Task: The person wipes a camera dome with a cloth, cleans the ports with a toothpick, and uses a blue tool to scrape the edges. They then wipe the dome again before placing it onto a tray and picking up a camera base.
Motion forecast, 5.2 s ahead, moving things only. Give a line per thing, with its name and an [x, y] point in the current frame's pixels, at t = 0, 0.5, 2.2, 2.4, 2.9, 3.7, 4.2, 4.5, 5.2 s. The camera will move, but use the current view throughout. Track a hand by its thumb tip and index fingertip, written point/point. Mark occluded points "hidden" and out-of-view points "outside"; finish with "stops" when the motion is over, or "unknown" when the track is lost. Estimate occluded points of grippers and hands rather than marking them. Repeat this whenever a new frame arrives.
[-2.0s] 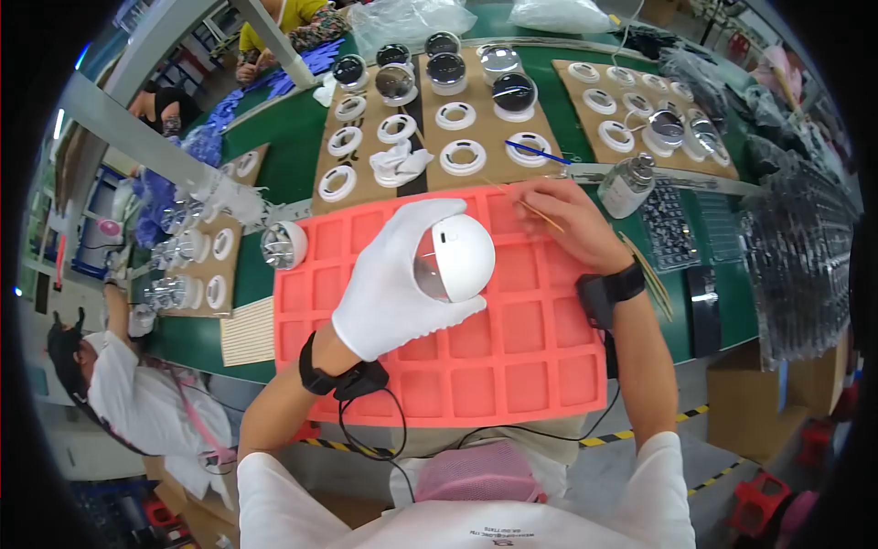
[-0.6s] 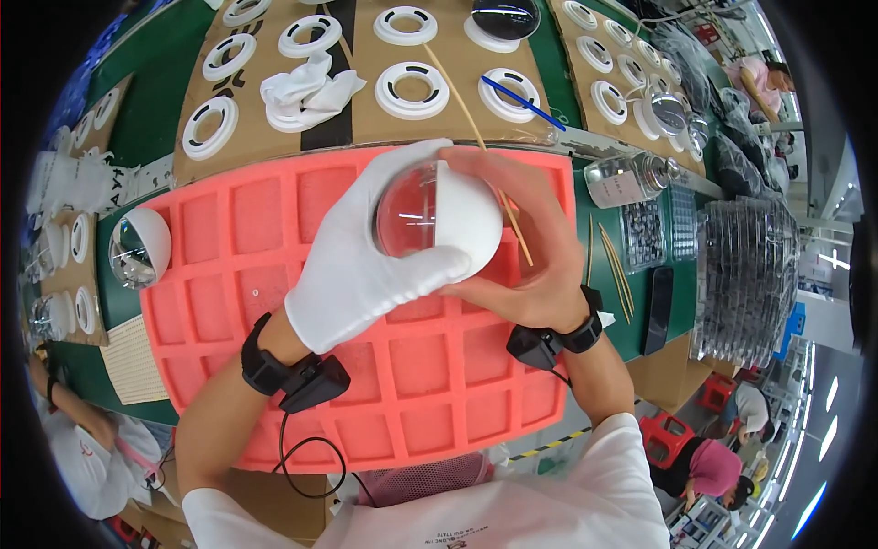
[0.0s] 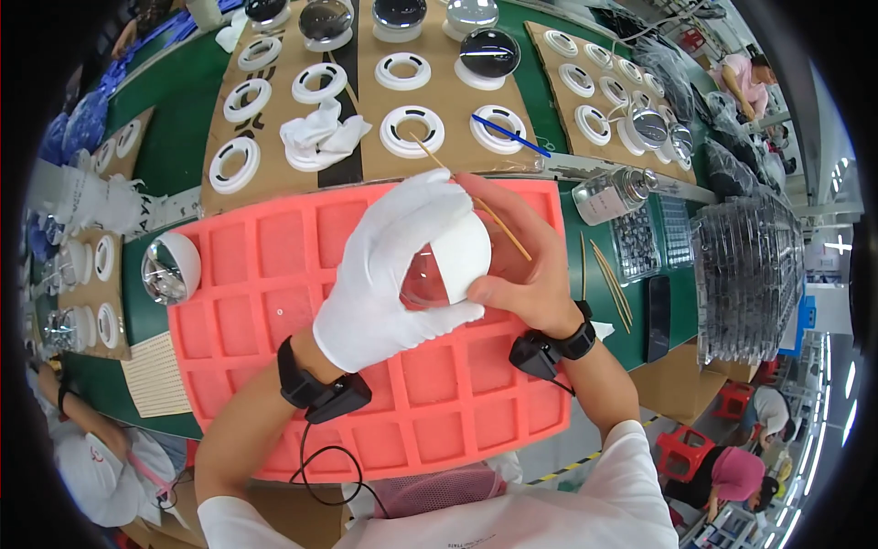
white camera dome with clear cover: [446, 257] [446, 238] [449, 252] [447, 255] [437, 273] [462, 287] [463, 294] [448, 290] [448, 287]
long wooden toothpick: [476, 198] [471, 178] [504, 202] [477, 200] [525, 226] [464, 204] [424, 191] stops
crumpled white cloth: [322, 136] [322, 136] [322, 136] [322, 136] [322, 136] [331, 137] [347, 160] stops
small white wipe: hidden hidden hidden hidden hidden hidden [439, 123] [565, 116] [665, 188]
small white wipe: hidden hidden hidden hidden hidden hidden [467, 168] [475, 191] [460, 206]
left hand: [463, 311]/[459, 199] [471, 286]/[434, 180] [476, 298]/[442, 188] [417, 217]/[434, 177] [397, 204]/[472, 223] [438, 224]/[497, 265] [459, 297]/[488, 252] [470, 349]/[480, 252] [463, 343]/[475, 256]
right hand: [464, 301]/[464, 175] [461, 325]/[472, 177] [466, 312]/[493, 185] [453, 318]/[463, 194] [499, 249]/[502, 180] [326, 129]/[329, 120] [438, 72]/[462, 77] [584, 86]/[578, 110] [668, 137]/[682, 181]

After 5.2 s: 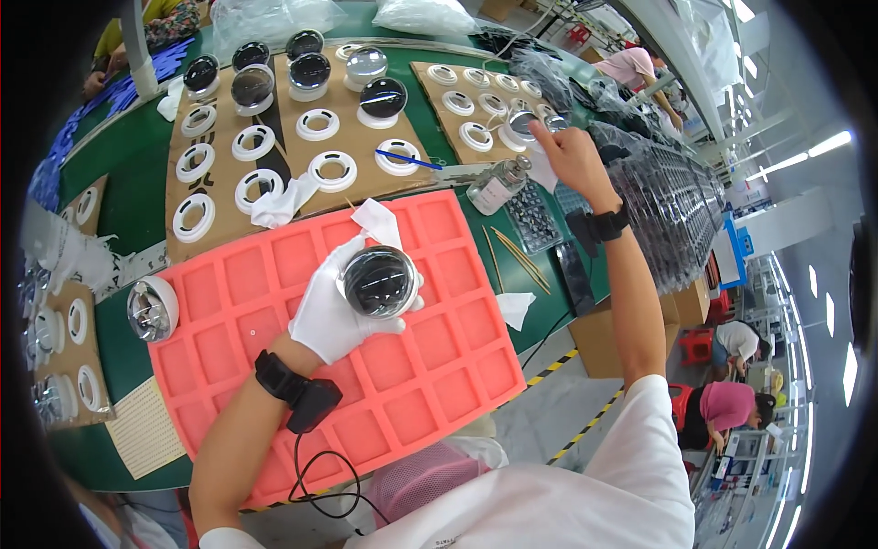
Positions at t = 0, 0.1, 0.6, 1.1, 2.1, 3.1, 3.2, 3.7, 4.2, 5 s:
white camera dome with clear cover: [380, 281] [377, 282] [381, 281] [384, 281] [349, 266] [347, 273] [345, 277] [346, 270] stops
small white wipe: [542, 167] [531, 176] [512, 179] [518, 173] hidden hidden hidden hidden hidden [500, 169]
left hand: [402, 320]/[396, 256] [370, 267]/[398, 257] [393, 298]/[396, 256] [361, 253]/[397, 261] [317, 224]/[373, 232] [316, 223]/[375, 242] stops
right hand: [533, 126]/[557, 158] [521, 141]/[545, 177] [527, 161]/[524, 156] [539, 121]/[524, 112] [481, 137]/[485, 93] [460, 149]/[466, 99] [457, 154]/[464, 103] [457, 149]/[461, 105] [459, 142]/[464, 102] [506, 176]/[498, 145]

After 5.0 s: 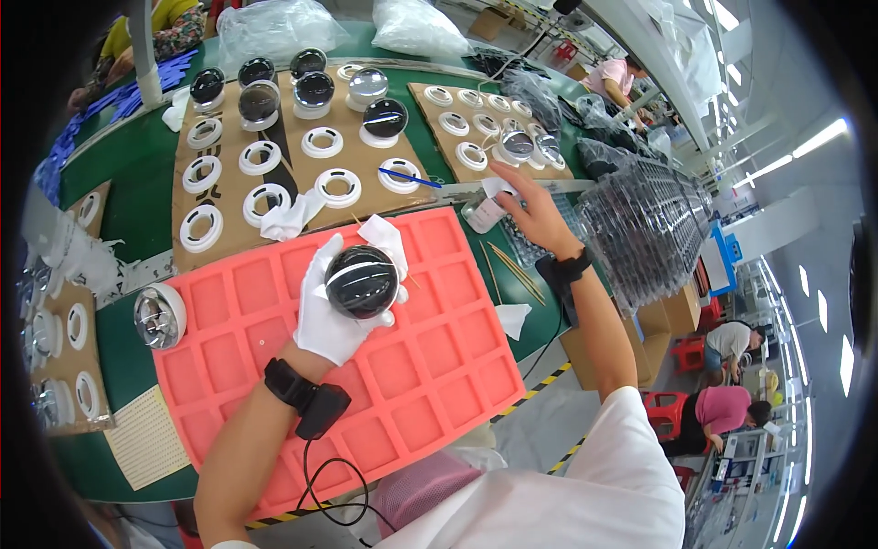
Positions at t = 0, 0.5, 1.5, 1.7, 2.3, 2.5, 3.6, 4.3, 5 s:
white camera dome with clear cover: [362, 281] [374, 282] [360, 288] [357, 289] [354, 286] hidden hidden [375, 292] [335, 280]
small white wipe: [497, 188] [510, 174] hidden hidden hidden hidden hidden hidden [389, 242]
left hand: [334, 237]/[384, 255] [347, 238]/[393, 251] [362, 277]/[379, 253] [375, 267]/[380, 239] [339, 270]/[360, 249] [378, 356]/[383, 329] [369, 342]/[373, 295] [350, 239]/[402, 253] [299, 232]/[365, 257]
right hand: [503, 194]/[495, 165] [519, 152]/[508, 163] [298, 294]/[286, 234] [292, 261]/[292, 225] [341, 309]/[304, 247] [309, 350]/[280, 274] [321, 364]/[287, 286] [377, 239]/[349, 227] [384, 206]/[363, 208]

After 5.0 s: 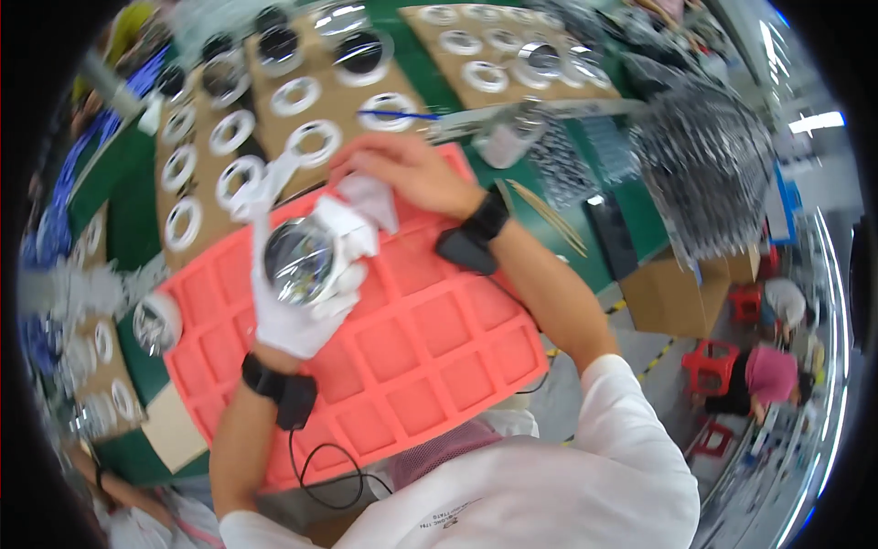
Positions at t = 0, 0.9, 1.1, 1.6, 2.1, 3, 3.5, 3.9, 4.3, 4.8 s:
white camera dome with clear cover: [302, 261] [339, 274] [340, 264] [335, 268] [342, 260] stops
small black part: hidden hidden [576, 172] [444, 251] [378, 278] hidden hidden hidden hidden hidden
left hand: [260, 213]/[326, 230] [287, 211]/[379, 217] [285, 214]/[375, 222] [300, 207]/[378, 230] [298, 211]/[367, 218] [301, 210]/[366, 221] [303, 210]/[364, 219] [306, 209]/[367, 224] [306, 209]/[364, 220] [312, 213]/[368, 214]
right hand: [353, 159]/[333, 165] [565, 158]/[566, 150] [571, 157]/[569, 153] [453, 248]/[442, 237] [391, 277]/[373, 265] [403, 266]/[381, 252] [411, 266]/[386, 266] [408, 256]/[389, 252] [411, 256]/[390, 253] [402, 269]/[387, 257]

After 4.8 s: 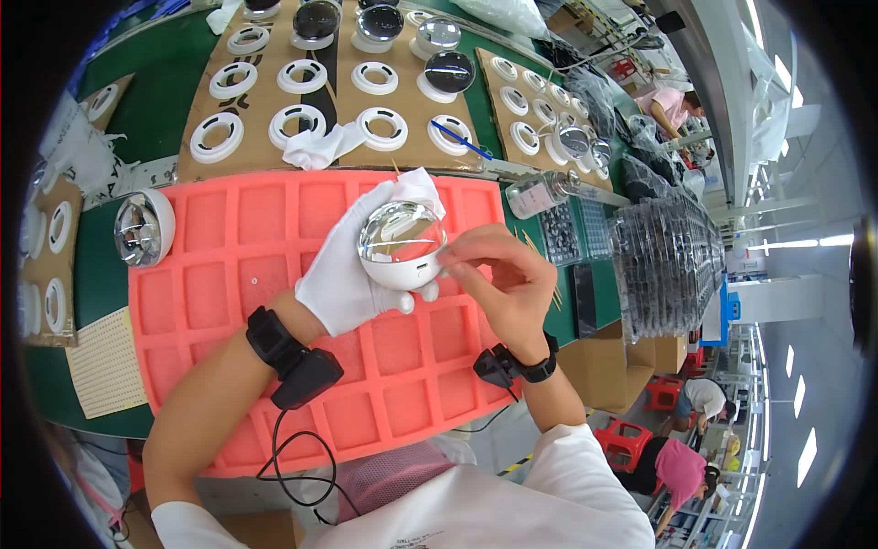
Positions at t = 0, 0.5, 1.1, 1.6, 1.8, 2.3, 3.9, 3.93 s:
white camera dome with clear cover: [403, 246] [403, 245] [402, 246] [406, 248] [408, 249] [417, 251] [371, 231] [374, 231]
long wooden toothpick: [397, 167] [397, 167] [397, 167] [397, 167] [397, 167] [397, 167] [474, 167] [477, 178]
small white wipe: [418, 188] [418, 188] [418, 188] [418, 188] [418, 188] [418, 188] [455, 163] [466, 163]
left hand: [386, 187]/[439, 211] [386, 186]/[439, 210] [388, 186]/[441, 212] [391, 186]/[444, 218] [392, 187]/[444, 219] [399, 190]/[444, 227] [347, 174]/[420, 208] [347, 174]/[420, 207]
right hand: [453, 270]/[453, 254] [449, 269]/[452, 249] [457, 267]/[453, 251] [457, 266]/[454, 252] [456, 265]/[458, 242] [443, 263]/[457, 240] [464, 181]/[448, 186] [466, 182]/[448, 183]

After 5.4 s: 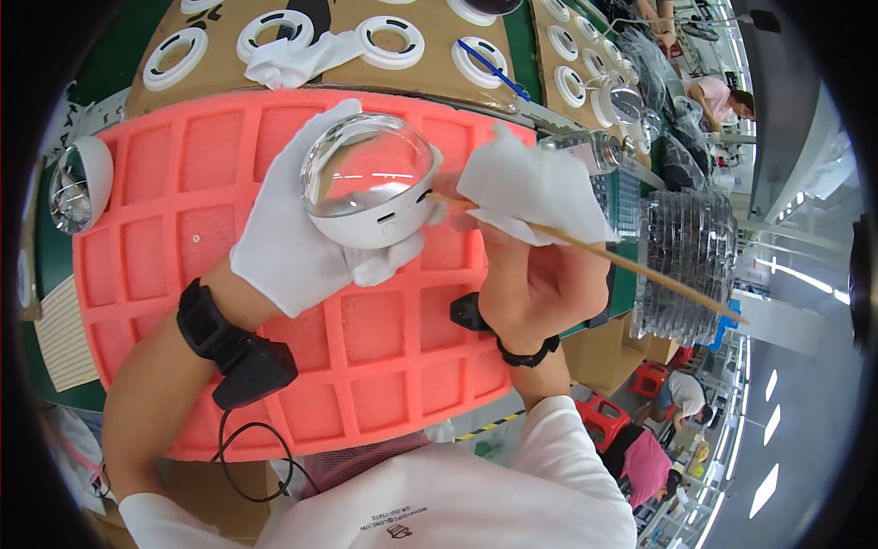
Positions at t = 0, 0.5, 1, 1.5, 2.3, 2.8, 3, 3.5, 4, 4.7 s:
white camera dome with clear cover: [369, 180] [365, 179] [363, 184] [352, 179] [364, 183] [365, 181] [367, 182] [374, 190] [374, 190] [375, 200]
long wooden toothpick: [583, 247] [567, 251] [558, 270] [535, 127] [580, 278] [566, 278] [568, 277] [570, 275] [558, 279] [580, 272]
small white wipe: [532, 189] [521, 199] [516, 214] [526, 145] [546, 268] [532, 266] [534, 268] [538, 265] [523, 263] [545, 260]
left hand: [335, 105]/[425, 150] [352, 128]/[397, 126] [335, 115]/[392, 134] [336, 108]/[421, 159] [349, 111]/[434, 163] [342, 110]/[422, 154] [343, 110]/[422, 148] [354, 120]/[433, 157] [352, 107]/[427, 169] [357, 116]/[435, 180]
right hand: [493, 214]/[505, 165] [479, 223]/[502, 178] [466, 225]/[474, 173] [500, 191]/[520, 111] [636, 320]/[540, 261] [614, 336]/[548, 270] [622, 348]/[558, 268] [621, 348]/[556, 274] [616, 330]/[550, 281] [667, 283]/[588, 266]

